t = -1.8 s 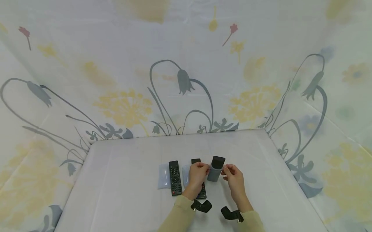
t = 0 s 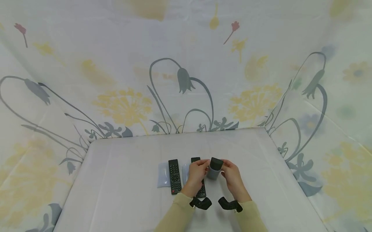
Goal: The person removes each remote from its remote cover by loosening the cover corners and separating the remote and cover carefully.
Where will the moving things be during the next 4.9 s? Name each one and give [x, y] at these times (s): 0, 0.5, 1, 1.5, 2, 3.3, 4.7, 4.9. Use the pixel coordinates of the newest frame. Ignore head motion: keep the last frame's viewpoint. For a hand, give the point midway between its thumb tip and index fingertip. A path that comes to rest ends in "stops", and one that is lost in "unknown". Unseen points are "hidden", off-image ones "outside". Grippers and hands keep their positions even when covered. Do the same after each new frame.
translucent blue remote cover: [213, 174] [213, 173] [213, 173] [213, 173] [213, 174] [213, 175] [221, 177] [222, 177]
left hand: [211, 160] [210, 161] [210, 161] [210, 163] [209, 165] [209, 167] [215, 170] [216, 170]
right hand: [220, 162] [221, 165] [223, 168] [224, 171] [223, 172] [224, 174] [227, 168] [228, 168]

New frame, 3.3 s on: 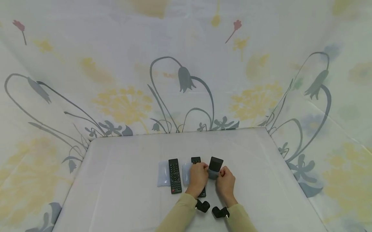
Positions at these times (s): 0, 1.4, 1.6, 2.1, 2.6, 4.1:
black remote control: [214, 167] [219, 169] [221, 168] [221, 170] [224, 167] [224, 166]
translucent blue remote cover: [213, 175] [221, 177] [222, 176] [220, 177] [222, 175] [223, 175]
left hand: [209, 167] [215, 170] [216, 170] [217, 170] [220, 172] [219, 173]
right hand: [224, 174] [228, 168] [228, 168] [226, 174] [228, 171] [230, 174]

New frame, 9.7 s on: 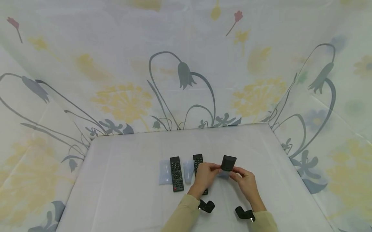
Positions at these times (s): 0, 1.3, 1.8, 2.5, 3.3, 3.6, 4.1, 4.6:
black remote control: [227, 166] [234, 165] [234, 164] [234, 168] [239, 167] [236, 165] stops
left hand: [222, 167] [228, 171] [229, 174] [228, 175] [231, 172] [226, 168] [222, 166] [219, 167]
right hand: [230, 170] [230, 164] [229, 161] [228, 167] [234, 167] [230, 166] stops

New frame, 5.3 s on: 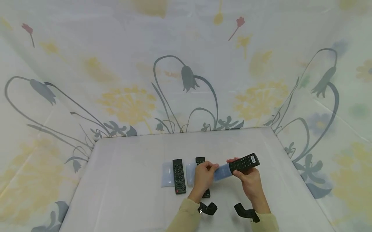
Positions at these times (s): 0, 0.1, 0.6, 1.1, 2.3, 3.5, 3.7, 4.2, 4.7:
black remote control: [239, 166] [239, 166] [238, 166] [236, 167] [245, 163] stops
translucent blue remote cover: [222, 172] [222, 172] [220, 171] [218, 171] [226, 165] [225, 165] [225, 165] stops
left hand: [218, 166] [218, 166] [215, 164] [215, 165] [226, 169] [223, 170] [222, 170] [221, 169] [217, 164]
right hand: [235, 163] [235, 163] [233, 164] [232, 167] [241, 160] [243, 159] [243, 159] [243, 159] [239, 159]

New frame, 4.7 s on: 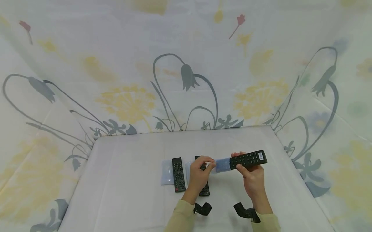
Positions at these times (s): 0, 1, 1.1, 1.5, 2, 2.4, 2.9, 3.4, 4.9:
black remote control: [244, 160] [240, 162] [239, 162] [237, 163] [235, 164] [234, 163] [240, 164] stops
translucent blue remote cover: [222, 165] [219, 164] [219, 164] [216, 164] [215, 164] [213, 163] [217, 164] [216, 163] [213, 163]
left hand: [216, 162] [217, 157] [216, 156] [212, 156] [211, 156] [210, 156] [213, 157] [211, 163] [206, 161]
right hand: [239, 158] [236, 159] [235, 159] [234, 161] [232, 162] [230, 163] [236, 161] stops

